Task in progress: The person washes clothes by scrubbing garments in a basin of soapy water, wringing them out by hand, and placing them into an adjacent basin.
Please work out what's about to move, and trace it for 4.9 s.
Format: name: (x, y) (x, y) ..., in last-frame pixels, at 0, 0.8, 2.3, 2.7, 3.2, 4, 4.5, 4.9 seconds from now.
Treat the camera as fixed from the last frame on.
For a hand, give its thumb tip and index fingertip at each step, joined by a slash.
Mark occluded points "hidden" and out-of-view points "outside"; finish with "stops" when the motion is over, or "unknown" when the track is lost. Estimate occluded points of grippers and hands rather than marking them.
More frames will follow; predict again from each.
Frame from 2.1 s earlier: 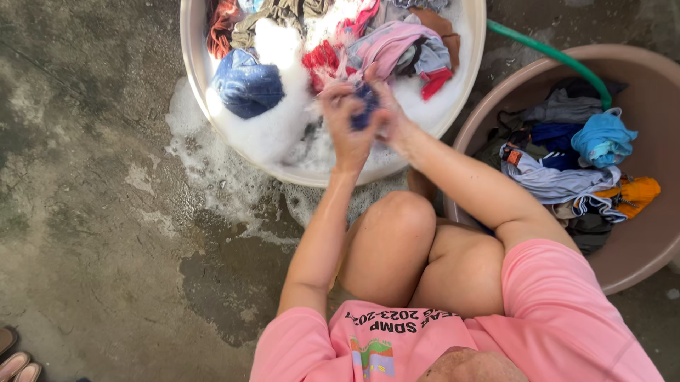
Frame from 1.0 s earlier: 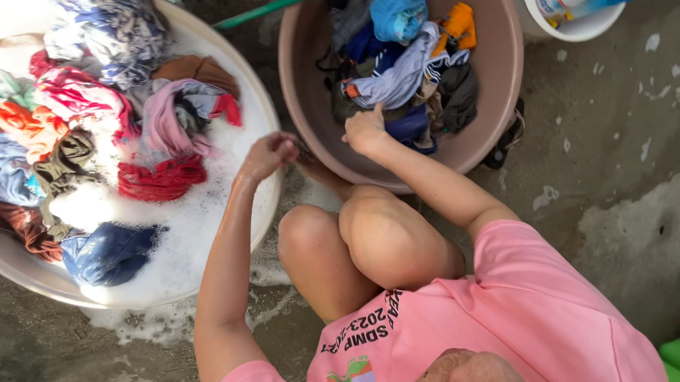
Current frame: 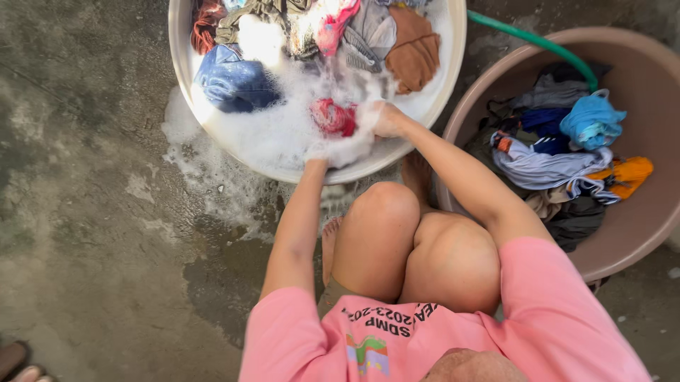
pink and grey garment with red trim: (338, 117) (332, 99) (295, 111) (356, 133) (326, 65) (348, 72) (360, 75) (326, 91)
left hand: (338, 150)/(333, 136) (308, 101)/(286, 83) (331, 136)/(316, 105) (341, 153)/(340, 131) (280, 113)/(285, 93) (362, 144)/(338, 107) (320, 116)/(300, 72) (316, 131)/(293, 81)
right hand: (361, 127)/(367, 117) (354, 63)/(341, 47) (355, 147)/(348, 144) (351, 121)/(338, 122) (343, 59)/(313, 49) (348, 125)/(334, 116) (430, 39)/(427, 22) (330, 93)/(341, 62)

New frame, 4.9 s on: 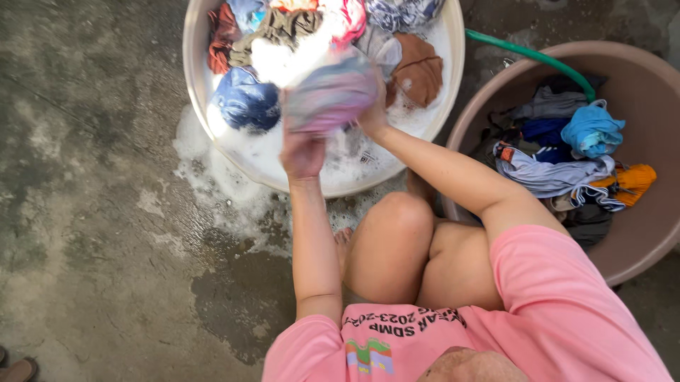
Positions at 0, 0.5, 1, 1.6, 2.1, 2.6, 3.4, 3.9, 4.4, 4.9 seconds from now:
pink and grey garment with red trim: (331, 95) (324, 83) (346, 97) (453, 138) (539, 217) hidden hidden hidden hidden hidden
white and brown patterned garment: hidden hidden hidden hidden hidden hidden (348, 113) (347, 118) (359, 116) (340, 126)
left hand: (322, 132)/(300, 86) (310, 69)/(317, 52) (353, 90)/(357, 76) (437, 116)/(424, 124) (526, 187)/(521, 175) (356, 171)/(345, 156) (306, 113)/(313, 117) (348, 149)/(341, 146) (325, 132)/(331, 120) (337, 128)/(324, 119)
right hand: (335, 99)/(345, 69) (358, 101)/(344, 80) (327, 99)/(335, 97) (440, 148)/(444, 148) (533, 201)/(534, 194) (368, 164)/(361, 149) (391, 50)/(395, 37) (359, 161)/(350, 142) (367, 73)/(362, 67) (353, 147)/(341, 109)

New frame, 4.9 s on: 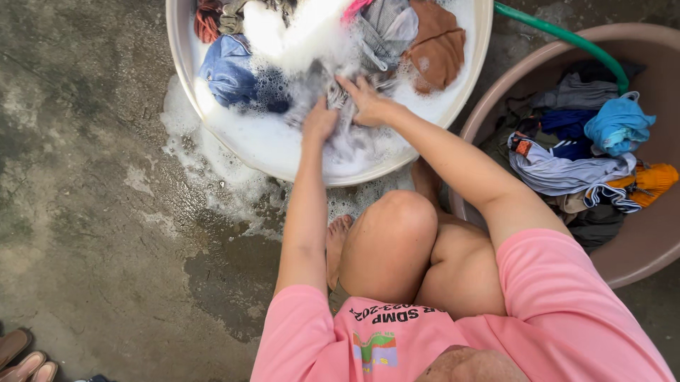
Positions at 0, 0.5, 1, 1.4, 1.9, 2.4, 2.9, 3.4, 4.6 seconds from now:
white and brown patterned garment: (340, 104) (341, 85) (295, 94) (331, 92) (332, 91) (349, 111) (474, 146) (569, 205) (569, 205)
red garment: (341, 123) (341, 123) (341, 123) (341, 123) (341, 123) (341, 123) (341, 123) (341, 123) (335, 105)
left hand: (336, 106)/(323, 95) (331, 84)/(331, 74) (314, 122)/(288, 101) (349, 126)/(349, 93) (302, 93)/(325, 80) (349, 83)/(353, 88) (449, 118)/(457, 130) (535, 156)/(531, 151) (312, 77)/(326, 81)
right hand: (353, 129)/(341, 86) (341, 119)/(343, 57) (308, 81)/(306, 52) (369, 68)/(337, 75) (328, 71)/(326, 68) (299, 176)/(310, 168) (516, 139)/(505, 137) (536, 209)/(523, 204) (340, 73)/(350, 70)

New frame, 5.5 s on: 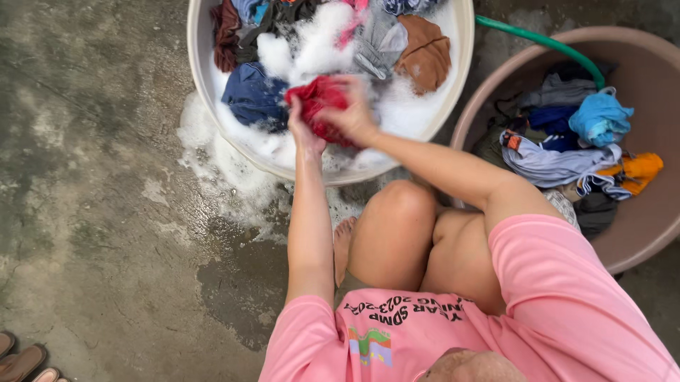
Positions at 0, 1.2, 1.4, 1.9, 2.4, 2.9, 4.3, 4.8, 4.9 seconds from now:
red garment: (324, 107) (343, 158) (324, 135) (330, 118) (350, 117) (312, 107) (351, 124) (474, 142) (499, 172)
left hand: (292, 100)/(306, 88) (336, 145)/(336, 134) (306, 126)/(305, 111) (303, 134)/(294, 114) (357, 143)/(350, 144) (247, 123)/(273, 109) (358, 106)/(348, 111) (452, 113)/(445, 108) (486, 149)/(485, 140)
right hand: (319, 118)/(330, 102) (344, 136)/(343, 127) (332, 131)/(331, 123) (362, 114)/(365, 93) (346, 137)/(343, 115) (330, 118)/(340, 87) (326, 166)/(327, 162) (491, 137)/(487, 132) (510, 177)/(502, 168)

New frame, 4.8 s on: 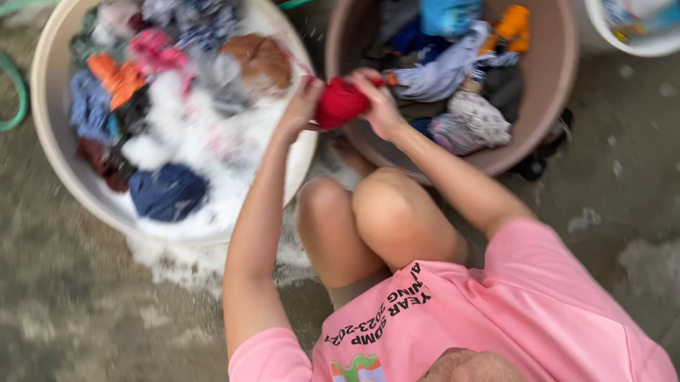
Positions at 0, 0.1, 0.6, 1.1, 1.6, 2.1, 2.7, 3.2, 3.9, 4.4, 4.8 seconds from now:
red garment: (342, 102) (389, 108) (469, 112) (469, 112) (469, 112) (469, 112) (419, 107) (406, 114) (401, 118) (422, 114) (439, 105)
left hand: (319, 85)/(317, 82) (372, 92)/(370, 83) (415, 107)/(414, 92) (359, 110)/(353, 90) (356, 111)/(350, 97) (356, 115)/(351, 101) (386, 113)/(378, 98) (387, 128)/(392, 116) (371, 82)/(366, 76) (410, 123)/(403, 95) (397, 97)/(390, 92)
right hand: (359, 84)/(356, 81) (412, 99)/(405, 95) (448, 157)/(456, 138) (442, 156)/(447, 128) (443, 156)/(446, 132) (443, 158)/(446, 135) (419, 116)/(426, 107) (405, 116)/(411, 111) (420, 128)/(420, 135) (412, 101)/(413, 98) (444, 81)/(452, 78)

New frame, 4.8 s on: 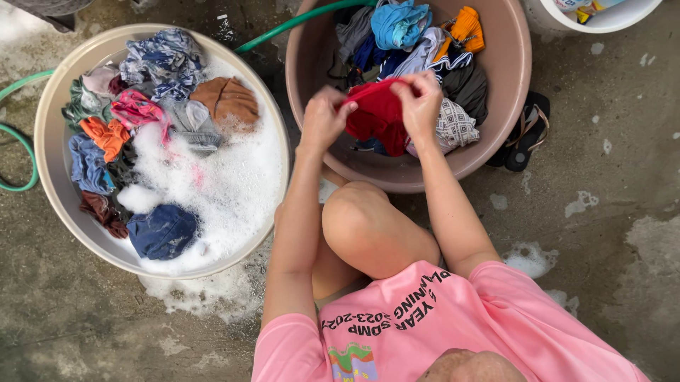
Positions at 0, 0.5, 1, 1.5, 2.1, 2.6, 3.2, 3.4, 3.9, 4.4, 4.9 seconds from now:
red garment: (377, 114) (351, 115) (341, 116) (356, 115) (382, 100) stops
grey garment: (192, 124) (192, 124) (192, 124) (192, 124) (191, 114) (203, 134) (155, 188) (44, 233) (196, 200) (158, 211) (98, 227)
left hand: (353, 106)/(347, 102) (350, 106)/(356, 109) (323, 96)/(347, 94) (332, 92)/(333, 93) (243, 113)/(205, 110) (274, 171)/(269, 170) (141, 167)/(151, 151) (47, 225)/(56, 203) (206, 182)/(196, 176) (279, 163)/(271, 165) (232, 197)/(225, 191)
right hand: (393, 84)/(400, 81) (384, 76)/(380, 79) (387, 110)/(381, 110) (408, 105)/(402, 99) (319, 91)/(322, 86) (267, 151)/(247, 152) (201, 138)/(188, 129) (171, 148)/(127, 137) (261, 173)/(240, 161) (272, 168)/(270, 157) (109, 192)/(124, 178)

